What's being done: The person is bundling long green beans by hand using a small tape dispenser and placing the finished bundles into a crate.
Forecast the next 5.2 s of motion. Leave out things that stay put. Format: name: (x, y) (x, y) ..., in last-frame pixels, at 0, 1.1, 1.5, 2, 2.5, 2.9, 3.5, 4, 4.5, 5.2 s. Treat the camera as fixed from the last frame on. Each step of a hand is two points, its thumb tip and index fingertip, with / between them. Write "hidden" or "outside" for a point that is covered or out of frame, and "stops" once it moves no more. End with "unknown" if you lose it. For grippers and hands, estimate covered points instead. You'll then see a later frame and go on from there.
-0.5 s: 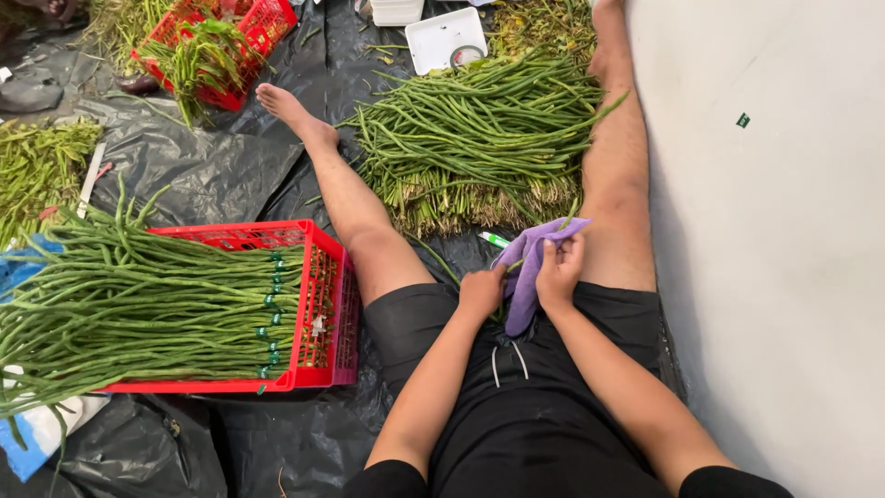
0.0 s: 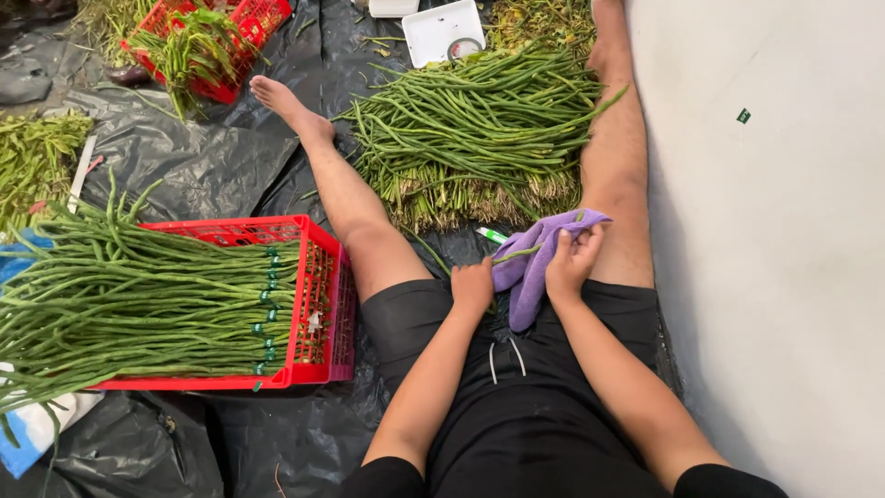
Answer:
purple cloth: (532, 263) (523, 267) (523, 267) (525, 265) (524, 265) (527, 263) (526, 260) (527, 264) (525, 265) (507, 277)
single long green bean: (506, 257) (504, 263) (503, 262) (505, 260) (498, 254) (492, 250) (516, 265) (503, 256) (472, 267) (417, 222)
left hand: (484, 269)/(489, 267) (483, 270)/(489, 266) (484, 270)/(489, 267) (485, 269)/(490, 266) (486, 268)/(485, 265) (478, 262)/(478, 256) (511, 268)/(513, 262) (494, 260)/(496, 256) (463, 245)/(464, 242) (405, 214)/(407, 204)
right hand: (561, 230)/(588, 217) (547, 233)/(563, 214) (547, 233)/(563, 214) (549, 232)/(565, 213) (551, 232)/(567, 213) (558, 230)/(583, 213) (546, 236)/(563, 218) (546, 238)/(562, 220) (552, 234)/(569, 217) (491, 313)/(484, 314)

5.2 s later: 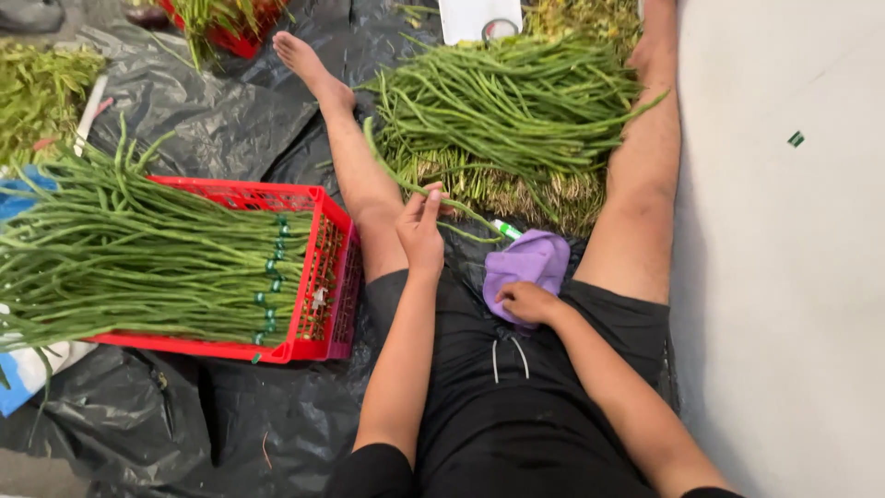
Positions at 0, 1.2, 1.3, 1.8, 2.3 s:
purple cloth: (527, 270) (503, 304) stops
single long green bean: (448, 203) (432, 270) (426, 297) (446, 305) (455, 310)
left hand: (436, 193)/(440, 183) (388, 260)/(390, 250) (384, 278)/(386, 270) (413, 300)/(412, 328) (423, 308)/(420, 297)
right hand: (505, 303)/(498, 304) (508, 261)/(497, 237) (485, 282)/(472, 258) (505, 270)/(488, 250) (503, 271)/(494, 246)

